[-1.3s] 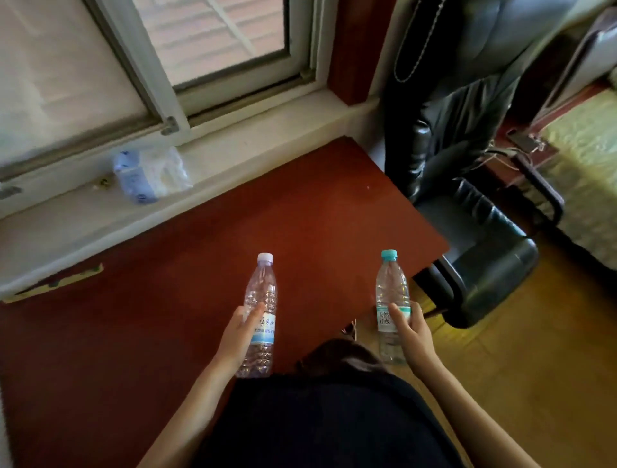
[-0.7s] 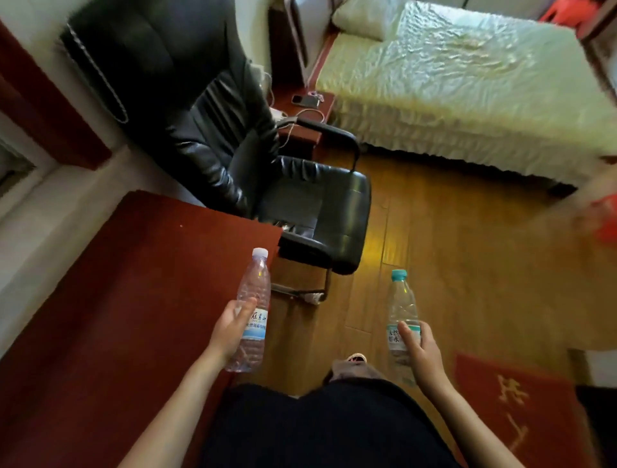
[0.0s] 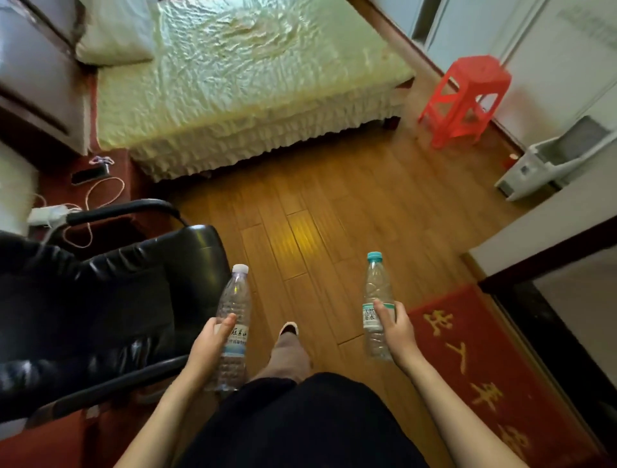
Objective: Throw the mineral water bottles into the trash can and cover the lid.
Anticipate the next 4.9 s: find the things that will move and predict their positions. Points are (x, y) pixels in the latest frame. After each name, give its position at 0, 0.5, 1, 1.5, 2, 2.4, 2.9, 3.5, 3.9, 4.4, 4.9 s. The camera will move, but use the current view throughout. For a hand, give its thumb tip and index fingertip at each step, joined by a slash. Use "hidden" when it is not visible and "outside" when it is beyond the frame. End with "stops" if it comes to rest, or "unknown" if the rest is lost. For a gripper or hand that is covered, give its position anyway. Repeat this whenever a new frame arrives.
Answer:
clear water bottle with white cap: (232, 329) (291, 175) (395, 102) (432, 60) (499, 12) (559, 21) (611, 33) (562, 130) (552, 151) (548, 160) (547, 163)
clear water bottle with teal cap: (378, 307) (416, 199) (478, 163) (527, 89) (564, 62) (608, 76) outside (590, 148) (579, 158) stops
left hand: (234, 314)/(233, 327) (298, 166)/(293, 176) (402, 96)/(393, 107) (441, 53)/(430, 66) (506, 11)/(495, 22) (562, 23)/(554, 31) outside/(593, 46) (569, 129)/(558, 135) (559, 151)/(547, 156) (558, 161)/(545, 164) (549, 164)/(539, 165)
right hand: (374, 302)/(376, 307) (414, 193)/(415, 199) (477, 158)/(476, 165) (529, 80)/(526, 92) (566, 54)/(562, 69) (610, 72)/(607, 81) outside (593, 144)/(587, 152) (582, 155)/(576, 161) (580, 157)/(575, 162) (578, 158)/(574, 161)

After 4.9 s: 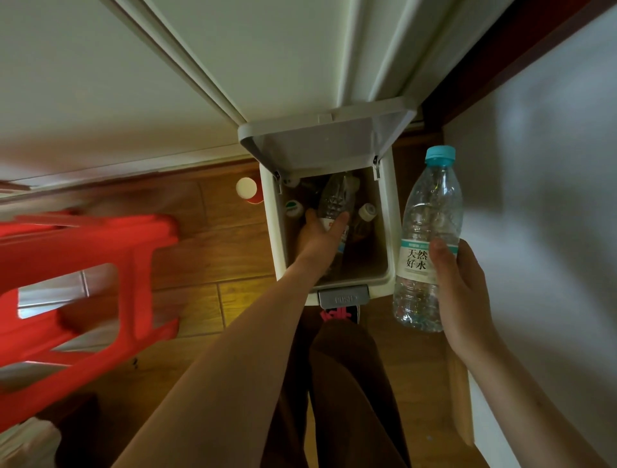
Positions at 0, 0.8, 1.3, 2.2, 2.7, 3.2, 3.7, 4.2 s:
clear water bottle with white cap: (336, 214) (306, 256) (306, 256) (306, 256) (306, 256) (306, 256) hidden hidden
clear water bottle with teal cap: (428, 241) (409, 246) (340, 237) (328, 220) (335, 220) (335, 220) hidden hidden
gray trash can lid: (326, 141) (326, 141) (326, 141) (326, 141) (326, 141) (339, 203) (332, 219) (333, 219)
left hand: (345, 212)/(322, 209) (327, 213)/(318, 195) (270, 211)/(278, 227) (271, 212)/(278, 229) (229, 137)/(252, 137) (275, 217)/(298, 196) (304, 277)/(308, 235) (304, 275)/(309, 231)
right hand: (435, 245)/(421, 235) (411, 248)/(404, 239) (329, 232)/(344, 231) (330, 240)/(350, 207) (396, 230)/(404, 210) (397, 240)/(405, 220) stops

